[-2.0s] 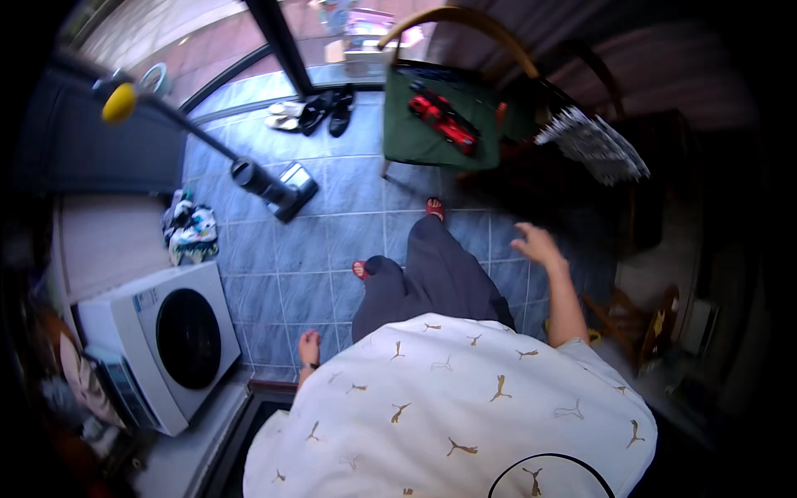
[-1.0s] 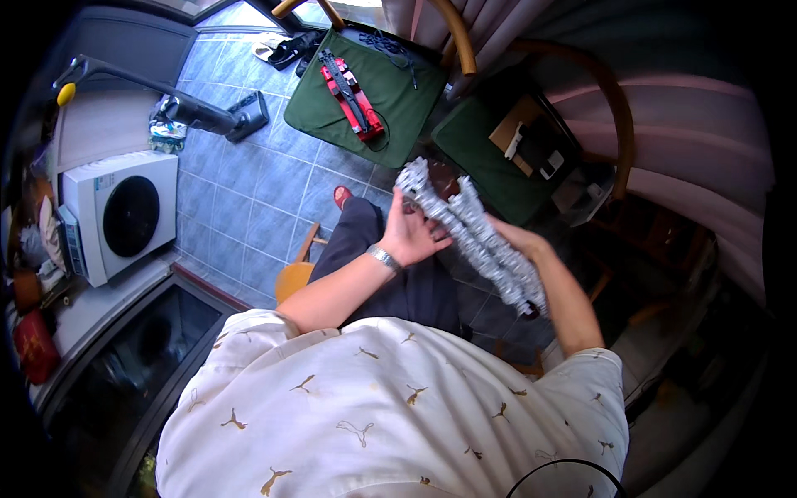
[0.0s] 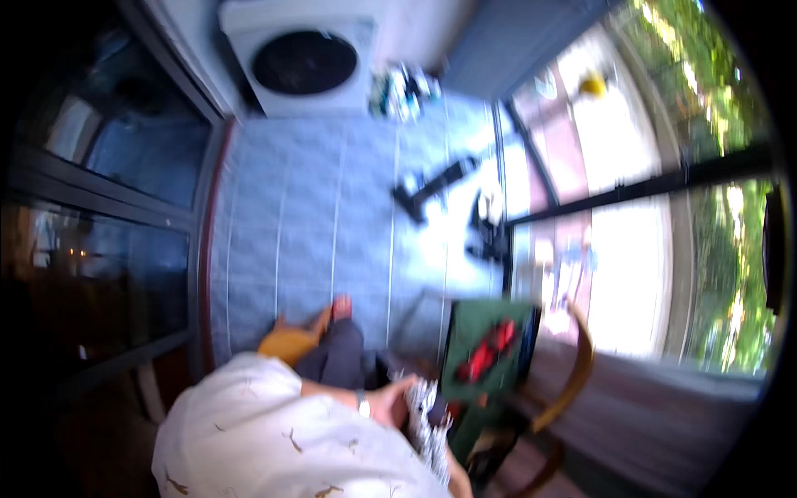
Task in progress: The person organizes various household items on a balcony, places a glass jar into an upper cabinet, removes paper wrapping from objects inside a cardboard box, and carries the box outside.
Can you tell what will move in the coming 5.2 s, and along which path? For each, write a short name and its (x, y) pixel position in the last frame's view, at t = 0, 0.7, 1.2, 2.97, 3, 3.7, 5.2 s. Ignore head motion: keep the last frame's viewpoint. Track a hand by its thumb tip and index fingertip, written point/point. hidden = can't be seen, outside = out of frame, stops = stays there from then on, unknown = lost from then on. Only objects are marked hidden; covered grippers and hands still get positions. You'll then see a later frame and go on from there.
dark wooden panel with white lace cover: (438, 430) (296, 192) (221, 146) (179, 137) (178, 139) (201, 183) (211, 133)
dark wooden panel with white lace cover: (422, 430) (253, 257) (249, 199) (211, 161) (211, 168) (235, 196) (251, 206)
left hand: (422, 377)/(442, 400) (203, 257)/(228, 232) (185, 254)/(197, 219) (180, 218)/(184, 205) (183, 212)/(186, 211) (228, 265)/(222, 240) (236, 281)/(226, 262)
right hand: (433, 410)/(411, 413) (281, 209)/(332, 222) (191, 171)/(225, 171) (168, 158)/(192, 150) (169, 162)/(195, 154) (173, 175)/(203, 162) (206, 89)/(196, 88)

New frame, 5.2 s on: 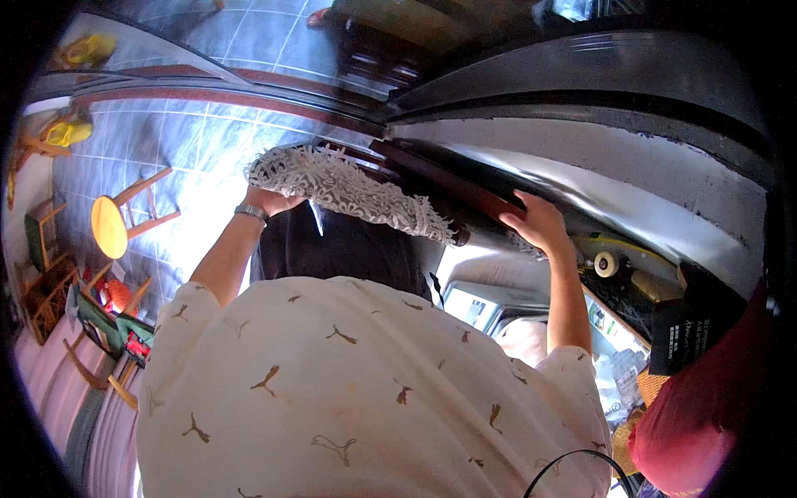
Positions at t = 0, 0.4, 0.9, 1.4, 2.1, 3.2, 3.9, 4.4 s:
dark wooden panel with white lace cover: (455, 193) (459, 196) (474, 164) (511, 203) stops
dark wooden panel with white lace cover: (351, 194) (358, 180) (355, 176) (353, 175) (420, 193) (437, 188) (477, 205) (462, 203)
left hand: (271, 157)/(295, 152) (283, 167)/(297, 125) (282, 171)/(300, 152) (280, 174)/(295, 152) (355, 181)/(378, 169) (405, 122)/(417, 148) (408, 170)/(408, 137) (499, 198)/(542, 126)
right hand: (507, 219)/(520, 195) (512, 237)/(516, 202) (489, 173)/(493, 164) (452, 198)/(450, 222) (502, 222)/(505, 244) (482, 209)/(519, 213) (404, 160)/(445, 161) (500, 200)/(550, 245)

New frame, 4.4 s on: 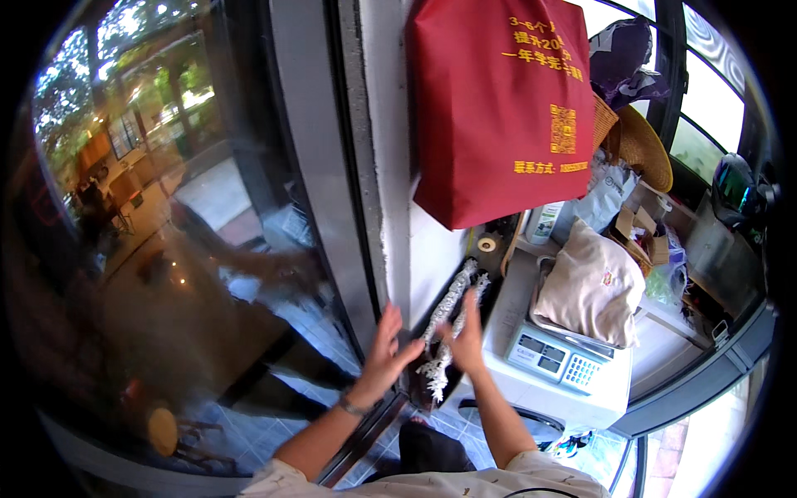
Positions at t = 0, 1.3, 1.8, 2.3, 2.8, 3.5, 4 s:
red tote bag with yellow print: (504, 106) (545, 96) (607, 90) (622, 120) (616, 119) (526, 107) (524, 91)
black bag with white lettering: (503, 198) (503, 198) (503, 198) (483, 101) (475, 137) (514, 110) hidden
purple plastic bag with white lettering: (625, 62) (625, 62) (625, 62) (625, 62) (625, 62) (625, 62) (674, 103)
left hand: (420, 343)/(388, 304) (494, 226)/(465, 177) (528, 204)/(526, 169) (528, 200)/(538, 167) (517, 208)/(529, 175) (461, 237)/(463, 203) (472, 215)/(483, 187)
right hand: (438, 327)/(472, 292) (588, 143)/(580, 140) (521, 157)/(517, 147) (500, 163)/(521, 129) (489, 147)/(490, 134) (586, 101)/(604, 90) (591, 80)/(626, 82)

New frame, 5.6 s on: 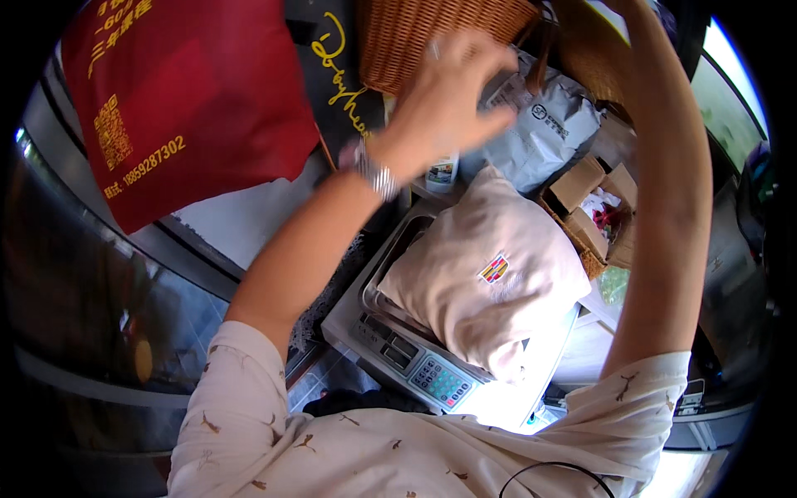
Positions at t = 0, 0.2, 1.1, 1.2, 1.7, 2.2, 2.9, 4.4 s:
purple plastic bag with white lettering: hidden outside outside outside hidden (213, 346) (390, 430) (428, 476)
left hand: (506, 115)/(506, 66) (448, 230)/(460, 183) (400, 217)/(458, 64) (362, 82)/outside unknown

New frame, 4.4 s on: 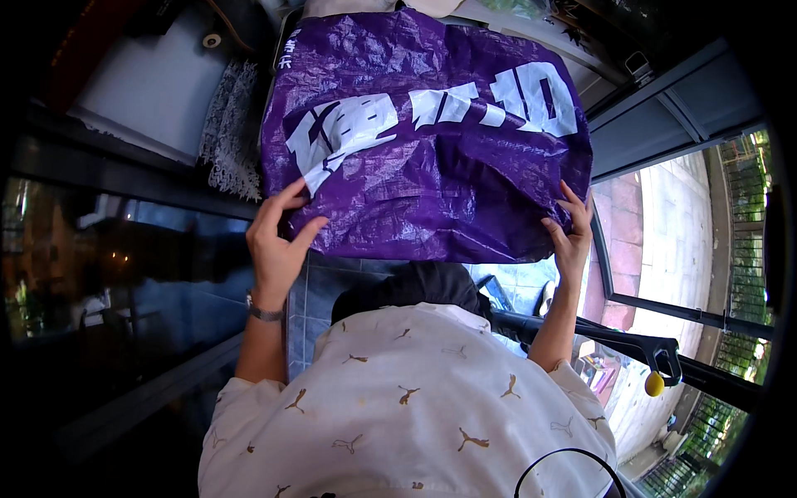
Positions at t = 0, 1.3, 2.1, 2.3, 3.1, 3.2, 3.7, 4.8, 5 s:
purple plastic bag with white lettering: (423, 137) (459, 178) (465, 129) (457, 152) (363, 250) (402, 284) (457, 287) (368, 287) (352, 274)
left hand: (323, 220)/(304, 185) (311, 230)/(290, 95) (287, 122)/(260, 72) (292, 195)/(297, 146) (356, 177)/(376, 155) (419, 219)/(433, 213) (425, 282)/(439, 262) (360, 293)/(386, 285) (336, 314)/(288, 279)
right hand: (549, 220)/(555, 205) (602, 159)/(594, 169) (582, 124)/(583, 109) (577, 163)/(565, 118) (342, 268)/(341, 261) (349, 283)/(348, 277) (454, 286)/(440, 288) (352, 268)/(352, 267) (352, 258)/(349, 261)

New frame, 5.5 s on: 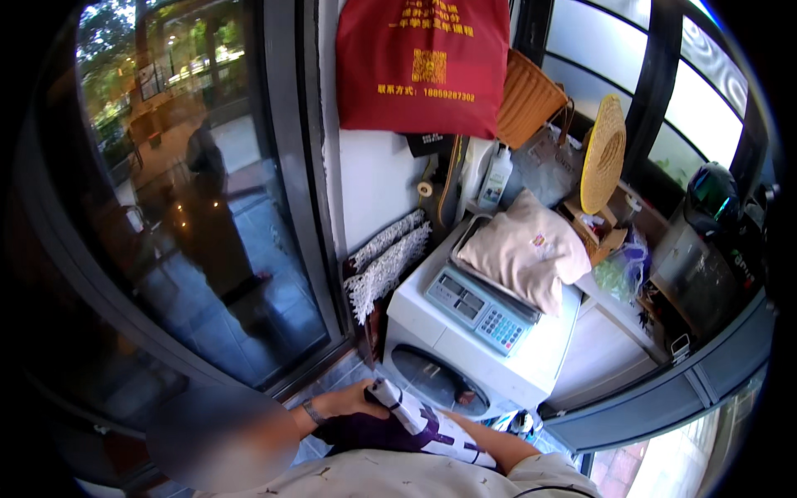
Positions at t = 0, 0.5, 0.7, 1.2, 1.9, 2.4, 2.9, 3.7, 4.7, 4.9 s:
red tote bag with yellow print: (423, 62) (423, 62) (423, 62) (423, 62) (423, 62) (423, 62) (423, 62) (423, 62) (416, 25) (423, 33)
purple plastic bag with white lettering: (405, 426) (431, 314) (470, 299) (658, 215) (588, 52) (534, 48) (561, 64) (532, 40) hidden hidden
left hand: (388, 417)/(398, 389) (370, 348)/(368, 337) (399, 318)/(435, 318) (567, 168)/(560, 153) (533, 111)/(514, 89) (539, 103)/(530, 84) (543, 101)/(526, 81) (540, 68)/(532, 41) (487, 20)/(484, 1) (488, 27)/(487, 3)
right hand: (424, 385)/(417, 379) (477, 366)/(456, 347) (481, 359)/(463, 334) (657, 244)/(652, 236) (583, 47)/(583, 59) (516, 81)/(514, 84) (584, 94)/(585, 110) outside outside outside

